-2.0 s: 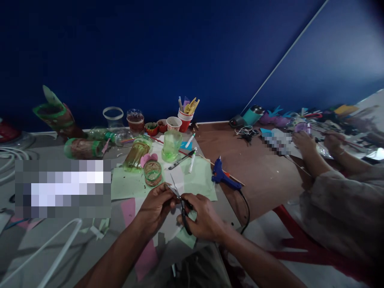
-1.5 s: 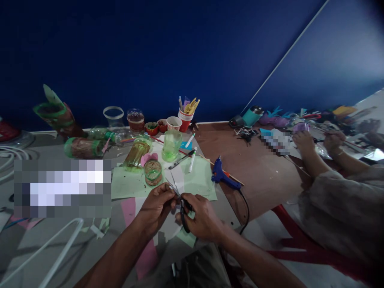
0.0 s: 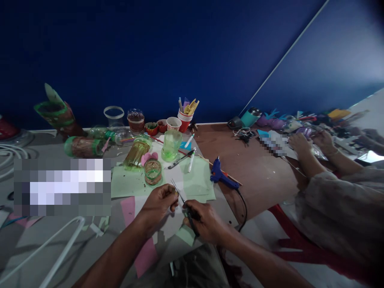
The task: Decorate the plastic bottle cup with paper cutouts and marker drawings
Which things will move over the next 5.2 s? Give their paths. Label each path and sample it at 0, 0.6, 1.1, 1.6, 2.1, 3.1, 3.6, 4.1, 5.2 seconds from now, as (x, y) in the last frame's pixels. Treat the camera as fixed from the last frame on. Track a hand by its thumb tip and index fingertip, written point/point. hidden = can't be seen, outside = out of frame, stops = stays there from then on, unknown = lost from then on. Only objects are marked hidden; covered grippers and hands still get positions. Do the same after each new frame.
black-handled scissors: (185, 204) (186, 205) (184, 206) (186, 207) (187, 208) (187, 208) (188, 209) (198, 192) (188, 190)
left hand: (181, 194)/(177, 200) (182, 192)/(178, 192) (179, 191)/(176, 195) (181, 196)/(179, 199) stops
right hand: (187, 220)/(184, 212) (183, 216)/(182, 210) (181, 219)/(180, 211) (187, 220)/(184, 212) (190, 222)/(189, 217) (189, 222)/(186, 215) (190, 222)/(187, 215) (197, 201)/(195, 194) (182, 193)/(176, 195)

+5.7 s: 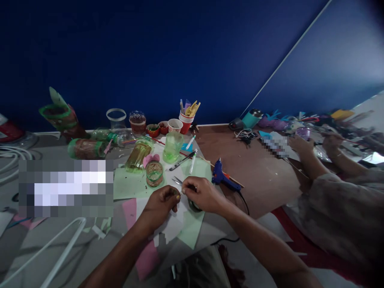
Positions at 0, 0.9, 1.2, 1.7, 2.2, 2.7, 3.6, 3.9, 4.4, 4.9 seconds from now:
brown bottle cup with green trim and pink heart: (154, 174) (156, 173) (166, 181) (166, 181) (165, 180) (164, 179) (152, 172) (155, 174) stops
small white paper cutout: (182, 190) hidden hidden (175, 168) (174, 172) (173, 171) hidden hidden hidden hidden
left hand: (181, 197)/(179, 199) (132, 173)/(130, 169) (163, 177)/(163, 169) (171, 182)/(169, 174) (171, 179)/(169, 172) (164, 179)/(167, 174) (156, 172)/(154, 169) (158, 172)/(156, 169) stops
right hand: (186, 190)/(183, 194) (170, 173)/(170, 178) (177, 173)/(178, 176) (176, 173)/(176, 175) (177, 173)/(178, 176) (177, 172)/(178, 176) (173, 188)/(169, 191) (173, 189)/(173, 191) (176, 188)/(174, 191) (177, 172)/(175, 168)

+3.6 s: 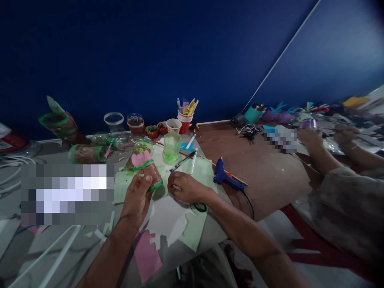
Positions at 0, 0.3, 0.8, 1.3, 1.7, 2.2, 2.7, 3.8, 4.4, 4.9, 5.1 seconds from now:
brown bottle cup with green trim and pink heart: (150, 175) (153, 177) (154, 177) (154, 178) (154, 180) (158, 181) (160, 182) (156, 180) stops
blue hot glue gun: (226, 176) (226, 176) (226, 176) (226, 176) (226, 176) (225, 177) (236, 162) (186, 180) (184, 183) stops
left hand: (152, 175)/(152, 172) (155, 175)/(154, 171) (156, 176)/(155, 173) (157, 176)/(156, 173) (159, 177)/(156, 172) (161, 181)/(159, 176) (164, 182)/(163, 176) (157, 179)/(158, 173) stops
right hand: (173, 190)/(169, 193) (173, 190)/(173, 193) (176, 190)/(175, 193) (176, 173)/(174, 170) (187, 166)/(177, 164) (232, 185)/(229, 172) (239, 173)/(236, 157) (181, 193)/(180, 189) (180, 195)/(183, 195) stops

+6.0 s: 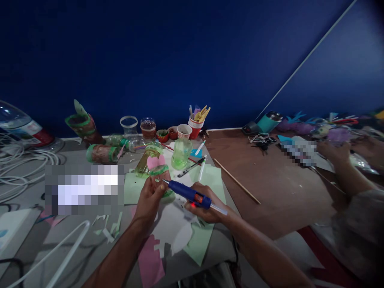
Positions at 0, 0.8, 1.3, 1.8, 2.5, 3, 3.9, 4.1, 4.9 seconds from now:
blue hot glue gun: (190, 194) (192, 191) (198, 188) (199, 191) (210, 206) (209, 191) stops
right hand: (185, 205)/(192, 205) (186, 202)/(193, 202) (193, 203)/(187, 197) (193, 208)/(194, 195) (212, 211)/(210, 200) (228, 195)/(222, 186) (187, 200)/(185, 201) (184, 199)/(185, 200) (184, 190)/(184, 191)

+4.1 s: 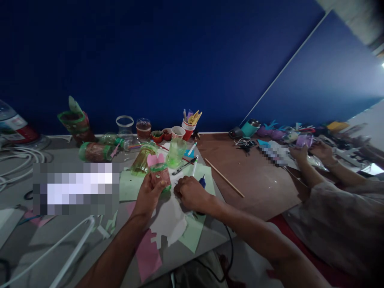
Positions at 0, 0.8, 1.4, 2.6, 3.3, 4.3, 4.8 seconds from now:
left hand: (166, 179)/(162, 173) (167, 179)/(163, 174) (167, 179)/(163, 174) (169, 182)/(167, 175) stops
right hand: (179, 195)/(179, 195) (180, 185)/(179, 186) (179, 195)/(178, 196) (174, 177)/(173, 183) (172, 176)/(172, 182) (181, 187)/(167, 181) (180, 185)/(167, 179)

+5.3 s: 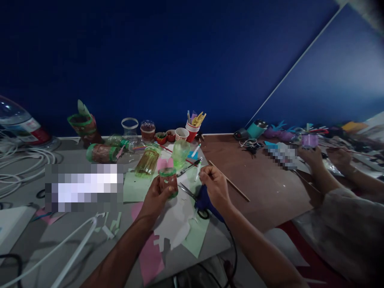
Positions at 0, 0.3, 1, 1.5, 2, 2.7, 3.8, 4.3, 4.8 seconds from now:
right hand: (200, 172)/(206, 179) (203, 171)/(205, 176) (221, 162)/(217, 173) (213, 164)/(215, 171) (210, 165)/(212, 175) (197, 180)/(203, 182) (189, 186)/(191, 184) (177, 180)/(180, 166) (193, 166)/(189, 166)

